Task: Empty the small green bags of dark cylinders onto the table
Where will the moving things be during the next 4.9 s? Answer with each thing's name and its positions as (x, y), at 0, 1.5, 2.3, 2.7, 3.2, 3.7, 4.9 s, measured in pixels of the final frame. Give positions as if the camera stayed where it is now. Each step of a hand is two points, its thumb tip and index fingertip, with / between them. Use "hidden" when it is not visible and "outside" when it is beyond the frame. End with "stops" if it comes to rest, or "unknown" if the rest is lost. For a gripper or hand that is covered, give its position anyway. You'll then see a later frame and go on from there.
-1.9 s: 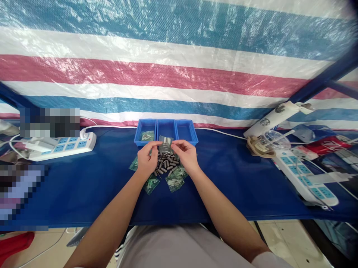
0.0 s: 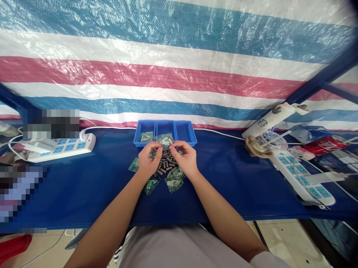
left hand: (160, 149)/(161, 147) (159, 148)/(161, 147) (161, 147)/(159, 142) (161, 146)/(162, 144) (163, 148)/(162, 141) (159, 146)/(155, 136) (160, 148)/(161, 144)

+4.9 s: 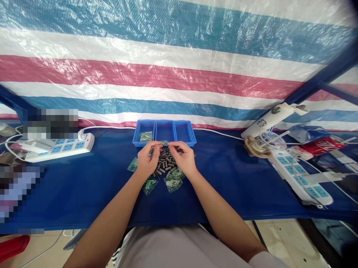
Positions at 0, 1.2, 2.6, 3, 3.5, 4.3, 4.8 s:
right hand: (170, 146)/(167, 145) (170, 147)/(168, 147) (169, 148)/(169, 147) (169, 148)/(168, 148) (168, 149)/(168, 149) (165, 152)/(164, 151) (163, 155)/(162, 153)

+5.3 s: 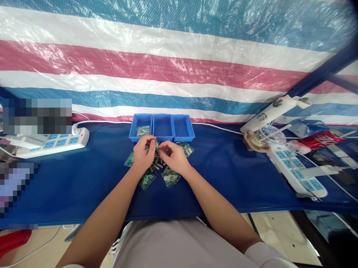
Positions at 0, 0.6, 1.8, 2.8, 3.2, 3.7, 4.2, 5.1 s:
small green plastic bag: (157, 146) (156, 146) (156, 145) (156, 147) (155, 147) (157, 150) (162, 144) (162, 139)
right hand: (160, 151)/(159, 149) (160, 153)/(158, 151) (158, 155)/(157, 154) (156, 158)/(153, 158) (157, 154)/(156, 150) (161, 148)/(160, 147) (167, 141)/(166, 141) (168, 140)/(167, 140)

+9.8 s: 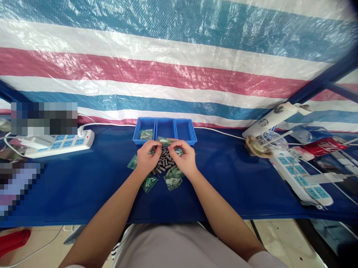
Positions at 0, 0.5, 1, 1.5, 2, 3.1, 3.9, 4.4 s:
left hand: (160, 146)/(161, 146) (162, 146)/(161, 140) (161, 145)/(162, 143) (159, 145)/(160, 142) (159, 146)/(162, 145) (163, 147)/(157, 141) (164, 148)/(158, 138) (163, 147)/(159, 138)
right hand: (170, 148)/(170, 148) (171, 145)/(175, 140) (171, 145)/(170, 143) (169, 145)/(168, 144) (171, 145)/(171, 145) (167, 147)/(170, 142) stops

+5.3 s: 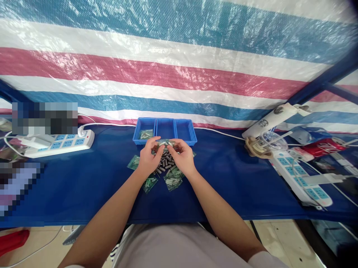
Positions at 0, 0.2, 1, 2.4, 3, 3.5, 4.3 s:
small green plastic bag: (166, 143) (166, 143) (165, 145) (167, 142) (152, 134) (146, 133) (146, 131)
left hand: (164, 148)/(160, 138) (163, 148)/(159, 138) (162, 147)/(157, 136) (157, 145)/(158, 139) (150, 138)/(150, 135) (145, 139)/(146, 135) (150, 141)/(152, 138)
right hand: (168, 146)/(169, 142) (169, 146)/(169, 142) (167, 148)/(170, 148) (170, 142)/(170, 140) (169, 142)/(168, 140) (166, 148)/(165, 147) (153, 186)/(149, 183)

